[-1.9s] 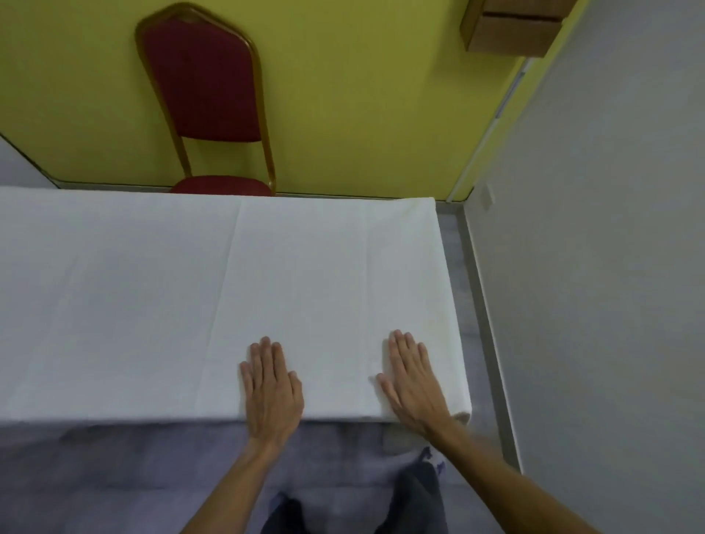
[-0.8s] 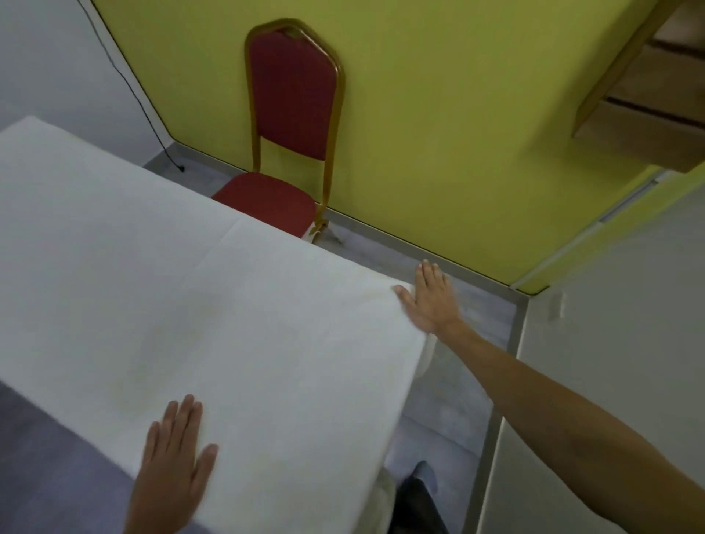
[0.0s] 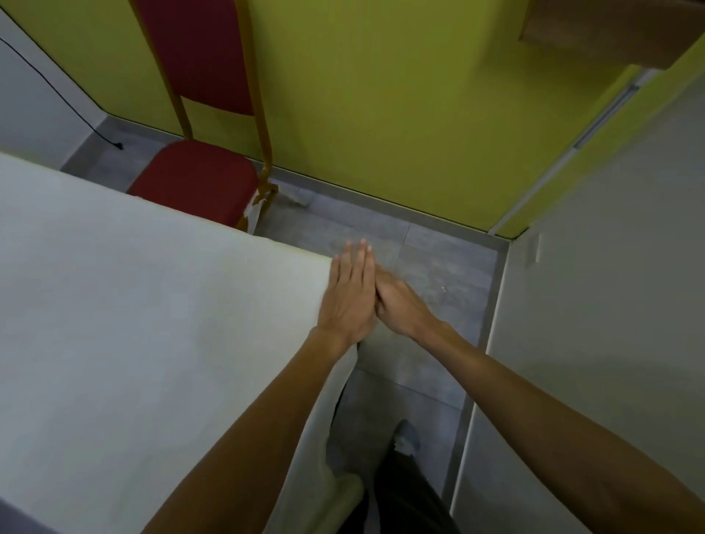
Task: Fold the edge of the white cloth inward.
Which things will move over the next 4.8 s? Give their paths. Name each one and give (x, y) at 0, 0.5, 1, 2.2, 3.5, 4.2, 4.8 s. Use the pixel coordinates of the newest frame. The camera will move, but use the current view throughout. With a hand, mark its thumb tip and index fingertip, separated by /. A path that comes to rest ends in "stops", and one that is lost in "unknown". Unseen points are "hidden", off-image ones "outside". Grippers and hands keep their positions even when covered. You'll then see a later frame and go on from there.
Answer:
white tablecloth: (143, 352) (169, 339) (189, 321) (235, 310) (211, 312) (213, 312) (235, 306)
left hand: (376, 290)/(365, 245) (368, 281)/(364, 277) (371, 285)/(364, 287) (366, 275)/(354, 240) (364, 264)/(352, 240) (359, 266)/(341, 235) (360, 264)/(344, 232)
right hand: (370, 292)/(355, 268) (386, 288)/(377, 283) (373, 309)/(373, 301) (367, 255)/(357, 253) (372, 286)/(362, 295) (367, 297)/(361, 307) (371, 281)/(362, 287)

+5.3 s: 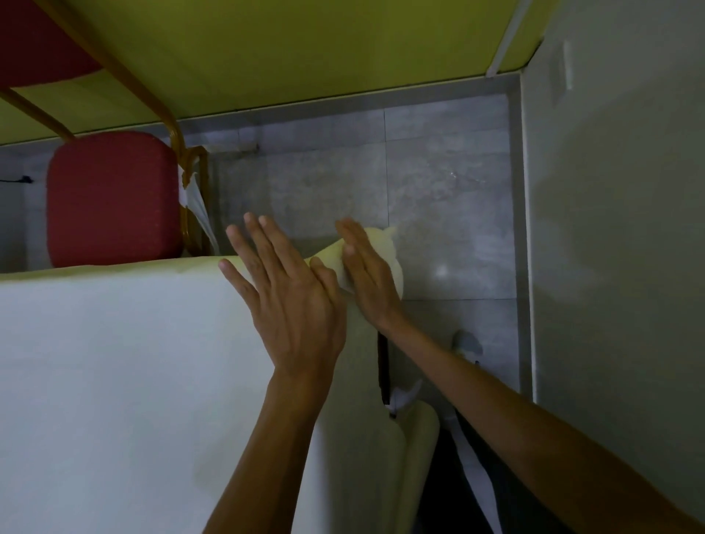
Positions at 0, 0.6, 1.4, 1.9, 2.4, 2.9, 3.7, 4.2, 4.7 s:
white tablecloth: (165, 396) (171, 387) (168, 401) (152, 427) (114, 527) outside (53, 525) outside outside
left hand: (312, 251)/(261, 218) (307, 264)/(262, 223) (310, 254)/(263, 221) (317, 260)/(271, 227) (331, 415)/(270, 387) outside (298, 434)/(248, 412) outside outside
right hand: (348, 246)/(342, 224) (327, 240)/(308, 253) (324, 251)/(312, 260) (346, 241)/(339, 259) (232, 334)/(219, 268) (244, 439)/(225, 369) (232, 401)/(211, 341) (270, 405)/(221, 355) outside

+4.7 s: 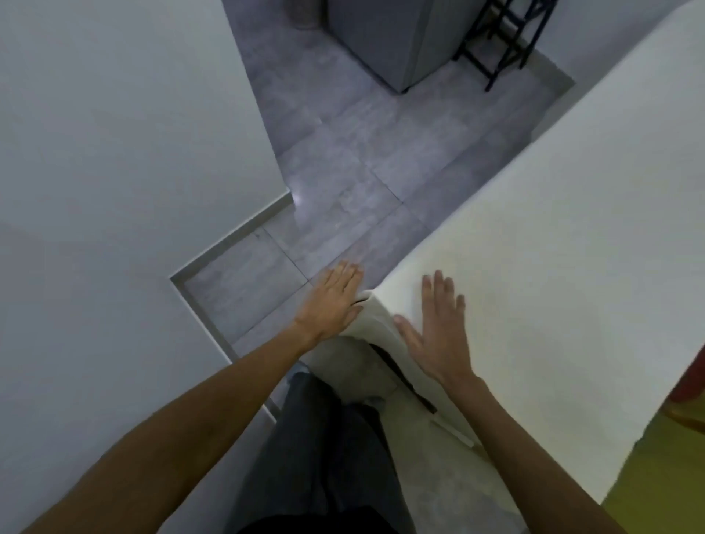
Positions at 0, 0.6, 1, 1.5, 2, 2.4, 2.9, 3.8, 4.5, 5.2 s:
white tablecloth: (567, 286) (528, 286) (525, 306) (504, 309) (493, 321) (485, 318) (486, 315) (488, 298) (484, 300) (461, 308)
left hand: (359, 306)/(354, 271) (367, 295)/(360, 296) (345, 303)/(352, 295) (353, 301)/(354, 299) (339, 319)/(351, 299) (380, 325)/(370, 309) (334, 336)/(338, 310) (333, 329)/(336, 302) (407, 328)/(395, 311) (364, 319)/(349, 301)
right hand: (400, 315)/(429, 279) (374, 299)/(387, 265) (373, 299)/(384, 264) (371, 298)/(385, 263) (372, 298)/(384, 263) (374, 300)/(382, 265) (367, 309)/(380, 262) (386, 297)/(378, 266) (379, 313)/(378, 264) (366, 292)/(378, 258)

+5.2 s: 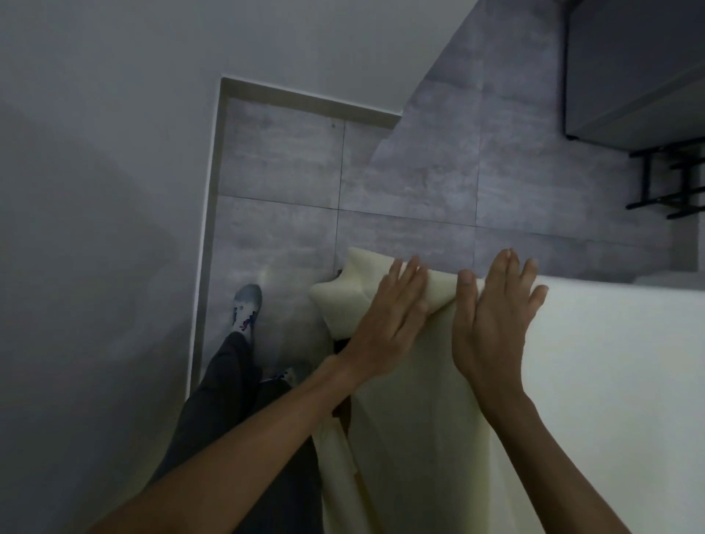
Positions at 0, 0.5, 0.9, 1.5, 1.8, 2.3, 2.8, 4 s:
white tablecloth: (573, 402) (553, 364) (554, 356) (551, 350) (548, 341) (555, 355) (585, 396) (555, 379)
left hand: (421, 299)/(417, 263) (419, 262)/(438, 250) (413, 250)/(436, 247) (375, 279)/(380, 290) (397, 258)/(415, 242) (399, 264)/(408, 245) (443, 268)/(430, 232) (381, 290)/(380, 281)

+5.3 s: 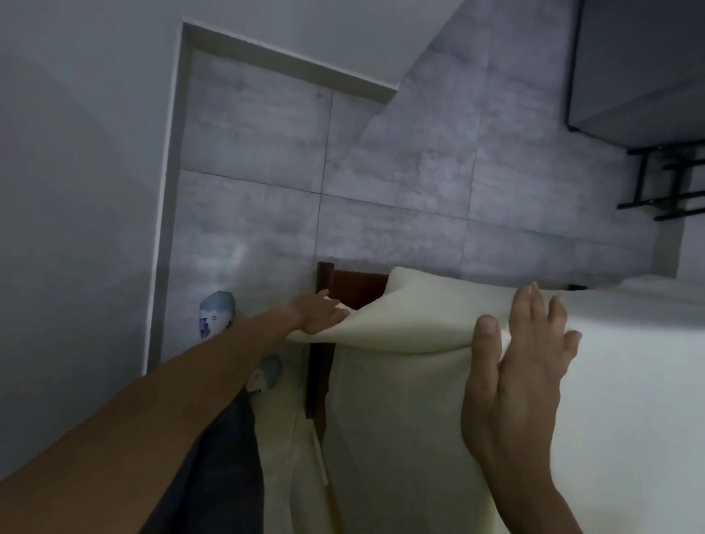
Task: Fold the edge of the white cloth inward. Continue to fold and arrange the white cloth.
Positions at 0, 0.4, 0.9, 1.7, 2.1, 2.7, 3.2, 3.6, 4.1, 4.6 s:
white tablecloth: (573, 413) (632, 490) outside outside outside outside outside outside outside outside
left hand: (348, 313)/(344, 306) (358, 257)/(361, 256) (605, 481)/(603, 400) (648, 452)/(680, 445) outside/(704, 400) (675, 423)/(673, 469) outside outside outside outside
right hand: (497, 320)/(525, 290) (490, 323)/(556, 294) (541, 462)/(551, 425) outside outside (664, 429)/(610, 467) outside outside outside outside

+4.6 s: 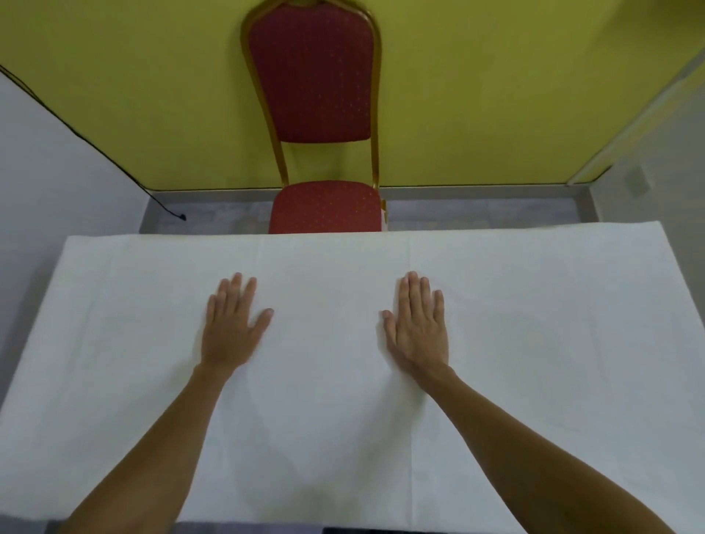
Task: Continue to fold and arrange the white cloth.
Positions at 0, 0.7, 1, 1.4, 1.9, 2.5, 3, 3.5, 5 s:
white tablecloth: (352, 369) (315, 334) (239, 357) (242, 370) (233, 378) (256, 393) (214, 401) (167, 382) (119, 364)
left hand: (267, 311)/(250, 285) (237, 262)/(235, 238) (112, 272)/(107, 247) (158, 341)/(158, 312) (95, 409)/(81, 371) (201, 499)/(208, 448) (124, 478)/(122, 432) (29, 469)/(20, 425) (3, 403)/(7, 374)
right hand: (390, 312)/(410, 282) (253, 282)/(275, 256) (202, 274)/(237, 248) (175, 327)/(202, 299) (174, 397)/(208, 363) (223, 454)/(236, 420) (147, 476)/(179, 434) (83, 465)/(118, 418) (37, 367)/(60, 336)

